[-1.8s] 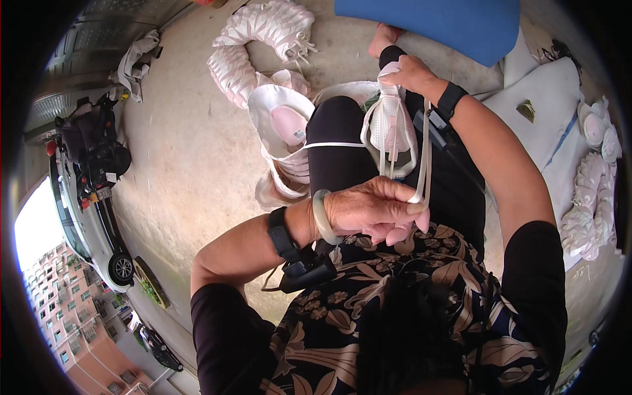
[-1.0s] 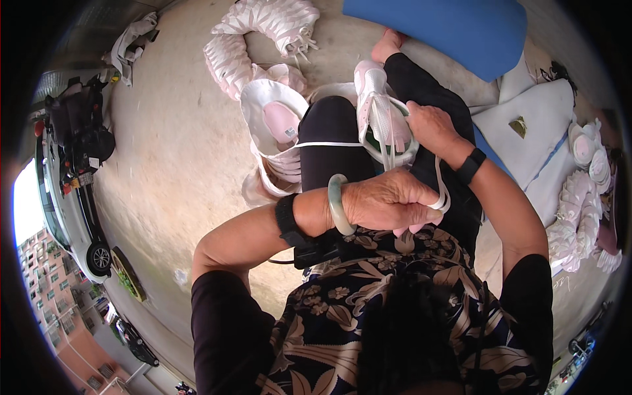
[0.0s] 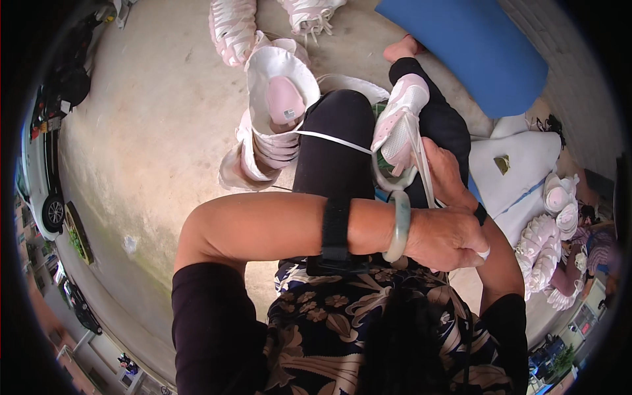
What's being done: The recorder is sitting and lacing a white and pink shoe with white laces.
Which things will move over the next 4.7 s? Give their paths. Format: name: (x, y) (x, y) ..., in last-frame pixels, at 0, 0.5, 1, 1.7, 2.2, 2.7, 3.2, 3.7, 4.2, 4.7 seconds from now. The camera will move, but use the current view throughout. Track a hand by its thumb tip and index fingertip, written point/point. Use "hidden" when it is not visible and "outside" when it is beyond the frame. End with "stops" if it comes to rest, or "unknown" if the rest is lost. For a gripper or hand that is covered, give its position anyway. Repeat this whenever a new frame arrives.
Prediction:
white shoelace: (422, 158) (434, 164) (411, 127) (403, 124) (393, 121) (398, 119) (406, 116) stops
left hand: (476, 264)/(459, 257) (477, 281)/(470, 273) (275, 120)/(284, 131) (382, 137)/(384, 106) (367, 132)/(372, 113) (375, 129)/(374, 116) (371, 115)/(376, 109) (301, 111)/(305, 111) (143, 114)/(141, 117) (285, 114)/(289, 116)
right hand: (417, 153)/(421, 151) (399, 153)/(394, 149) (482, 193)/(481, 192) (408, 150)/(421, 135) (403, 146)/(403, 145) (412, 141)/(413, 138) (444, 137)/(443, 135) (470, 178)/(470, 179) (532, 245)/(531, 243) (467, 185)/(457, 181)

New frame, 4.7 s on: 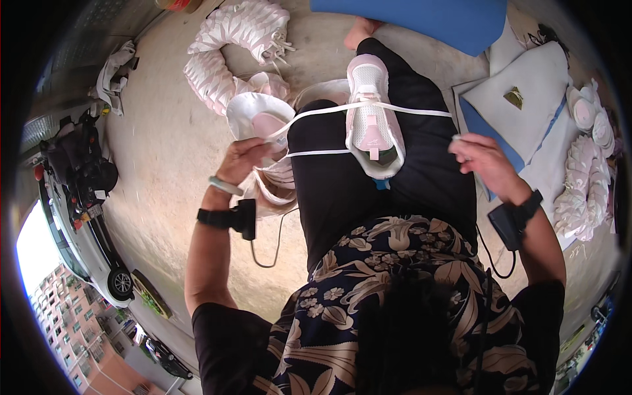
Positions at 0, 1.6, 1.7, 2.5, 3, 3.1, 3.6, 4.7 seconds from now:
left hand: (267, 148)/(273, 148) (328, 118)/(333, 120) (331, 116)/(335, 120) (343, 103)/(346, 104) (346, 99)/(347, 99) (345, 99)/(347, 99) (343, 99)/(346, 104) (355, 122)/(348, 110)
right hand: (461, 143)/(451, 143) (383, 103)/(388, 104) (384, 103)/(389, 104) (380, 123)/(370, 106) (379, 122)/(368, 103) (379, 122)/(367, 101) (377, 122)/(368, 103) (370, 119)/(367, 109)

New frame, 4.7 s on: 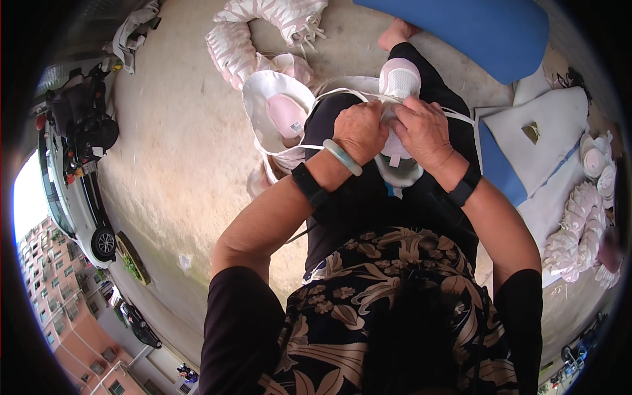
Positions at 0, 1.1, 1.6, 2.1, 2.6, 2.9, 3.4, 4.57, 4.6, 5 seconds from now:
white shoelace: (389, 100) (381, 100) (376, 101) (383, 102) (404, 110) (401, 110) (400, 111) (401, 111) (402, 110) (413, 112)
left hand: (381, 124)/(377, 110) (372, 119)/(373, 112) (369, 119)/(370, 112) (371, 120)/(376, 105) (374, 125)/(380, 109) (371, 121)/(371, 106) (375, 102)/(378, 105) (382, 119)/(384, 103) (380, 118)/(382, 104) (394, 124)/(402, 117)
right hand: (397, 124)/(397, 114) (384, 116)/(384, 112) (381, 115)/(381, 112) (389, 115)/(391, 116) (514, 243)/(516, 246) (499, 215)/(502, 208) (430, 150)/(430, 131) (430, 183)/(436, 184) (429, 171)/(434, 174) (410, 133)/(431, 119)

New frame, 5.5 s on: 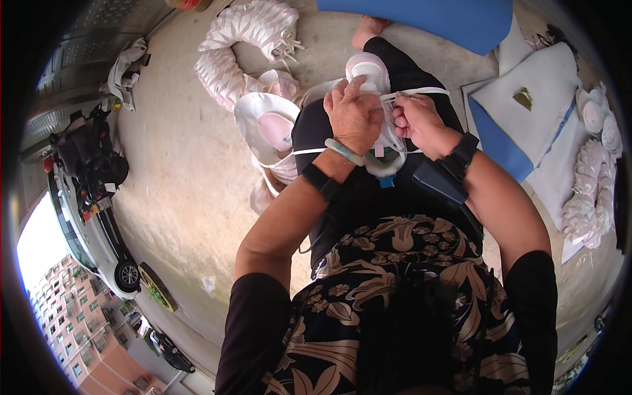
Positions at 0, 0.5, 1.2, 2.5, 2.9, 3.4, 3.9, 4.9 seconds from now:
white shoelace: (389, 97) (388, 93) (390, 96) (374, 102) (376, 104) (366, 109) stops
left hand: (374, 115)/(376, 103) (377, 115)/(380, 101) (378, 110)/(378, 104) (352, 116)/(347, 112) (350, 118)/(345, 119) (311, 148)/(311, 155) (308, 123)/(311, 129) (221, 165)/(220, 162)
right hand: (393, 94)/(392, 105) (389, 100)/(392, 106) (386, 115)/(392, 111) (393, 95)/(390, 101) (379, 115)/(386, 105) (379, 111)/(381, 96) (394, 138)/(401, 123) (544, 152)/(543, 144)

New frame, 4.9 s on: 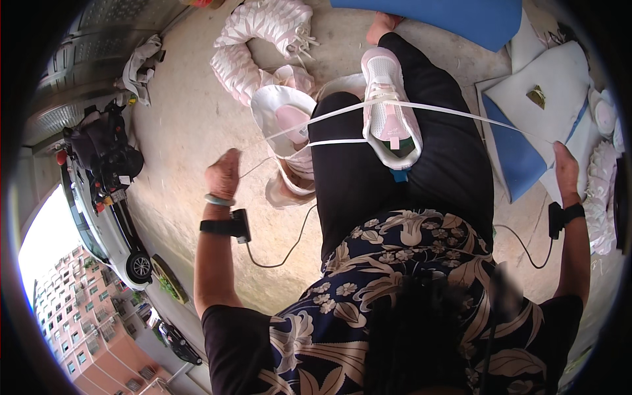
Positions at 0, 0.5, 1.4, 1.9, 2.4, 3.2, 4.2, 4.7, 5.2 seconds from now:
white shoelace: (384, 101) (383, 100) (388, 96) (386, 96) (383, 94) (385, 94) (372, 92) (392, 100) (390, 100)
left hand: (236, 154)/(235, 152) (269, 147)/(273, 155) (355, 97)/(356, 101) (339, 99)/(334, 100) (356, 92)/(349, 91) (361, 93)/(354, 92) (367, 114)/(369, 100) (367, 113)/(369, 98) (366, 102)/(358, 100)
right hand: (558, 151)/(556, 142) (517, 140)/(517, 147) (413, 95)/(412, 94) (407, 98)/(407, 96) (407, 101)/(407, 96) (407, 98)/(416, 95) (377, 106)/(379, 104) (523, 181)/(526, 183) (473, 145)/(471, 131)

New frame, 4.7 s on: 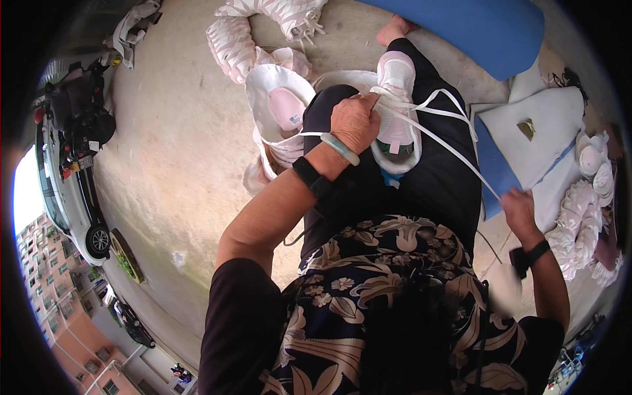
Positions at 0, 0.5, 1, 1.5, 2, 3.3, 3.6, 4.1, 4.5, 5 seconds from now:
white shoelace: (397, 106) (398, 105) (395, 105) (394, 107) (400, 106) (412, 99) (411, 101) (377, 109) (393, 105) (397, 104)
left hand: (372, 113)/(377, 99) (372, 102)/(363, 98) (375, 105)/(375, 100) (381, 78)/(368, 93) (384, 94)/(377, 94) (398, 112)/(399, 103) (390, 111)/(391, 104) (230, 176)/(231, 172) (362, 118)/(361, 104) (378, 118)/(371, 109)
right hand: (505, 203)/(508, 206) (469, 164)/(470, 151) (418, 136)/(419, 126) (421, 127)/(425, 128) (427, 148)/(437, 138) (412, 120)/(414, 112) (414, 129)/(412, 113) (409, 131)/(413, 124) (421, 98)/(430, 99) (423, 99)/(421, 109)

